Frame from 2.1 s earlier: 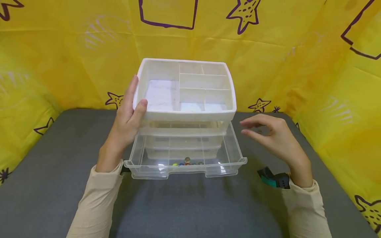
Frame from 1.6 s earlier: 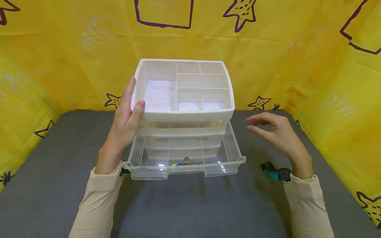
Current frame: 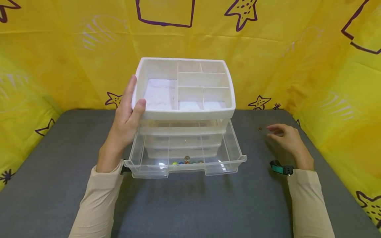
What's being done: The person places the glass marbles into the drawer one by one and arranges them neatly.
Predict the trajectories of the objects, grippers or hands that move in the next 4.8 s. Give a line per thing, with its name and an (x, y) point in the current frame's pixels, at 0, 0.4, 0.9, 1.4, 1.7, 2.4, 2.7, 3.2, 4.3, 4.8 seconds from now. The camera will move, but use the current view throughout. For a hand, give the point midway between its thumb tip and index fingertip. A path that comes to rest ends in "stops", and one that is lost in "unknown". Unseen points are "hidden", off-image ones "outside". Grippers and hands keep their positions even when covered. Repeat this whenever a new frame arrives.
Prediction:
amber-green glass marble: hidden hidden (273, 138) (272, 139) (270, 139) (266, 133) (265, 131) (263, 128) (255, 120) (248, 122)
right hand: (267, 132) (270, 135) (271, 138) (270, 140) (268, 140) (264, 134) (263, 133) (262, 130) (252, 123) (246, 127)

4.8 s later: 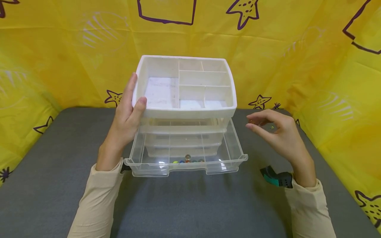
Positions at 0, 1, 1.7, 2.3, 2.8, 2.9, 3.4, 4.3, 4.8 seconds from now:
amber-green glass marble: (249, 122) (239, 131) (229, 138) (218, 140) (207, 145) (206, 147) (203, 151) (195, 155) (195, 155)
right hand: (247, 126) (235, 136) (226, 144) (216, 147) (206, 151) (204, 152) (199, 158) (196, 157) (196, 153)

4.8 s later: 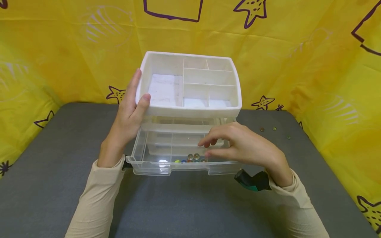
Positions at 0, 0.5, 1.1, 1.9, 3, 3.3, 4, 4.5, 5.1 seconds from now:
right hand: (200, 154) (201, 151) (207, 140) (239, 121) (253, 115) (255, 118) (258, 125) (259, 128) (258, 130)

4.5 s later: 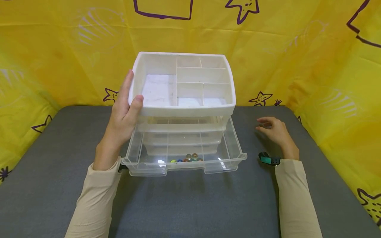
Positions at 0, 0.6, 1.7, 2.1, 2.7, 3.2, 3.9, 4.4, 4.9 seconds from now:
reddish-brown glass marble: (259, 126) (259, 126) (259, 131) (258, 129) (256, 125) (255, 118) (252, 114) (252, 110) (251, 108)
right hand: (256, 125) (256, 127) (256, 133) (255, 131) (253, 126) (252, 120) (250, 115) (251, 111) (249, 111)

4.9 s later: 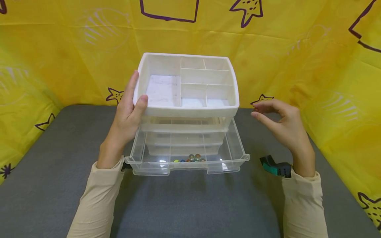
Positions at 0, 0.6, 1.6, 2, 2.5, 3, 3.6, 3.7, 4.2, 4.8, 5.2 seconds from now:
reddish-brown glass marble: (255, 110) (246, 115) (230, 128) (220, 132) (216, 138) (213, 142) (212, 144) (212, 144) (208, 147) (204, 152) (203, 154)
right hand: (252, 112) (245, 121) (226, 133) (217, 138) (214, 143) (211, 147) (208, 148) (207, 148) (201, 152) (199, 158) (198, 160)

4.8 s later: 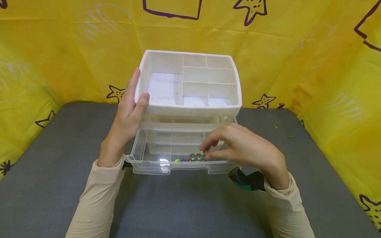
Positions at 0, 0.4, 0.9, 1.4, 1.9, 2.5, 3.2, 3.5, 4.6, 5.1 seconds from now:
right hand: (201, 158) (200, 160) (200, 158) (201, 154) (212, 148) (230, 140) (245, 128) (249, 126) (261, 118) (265, 118)

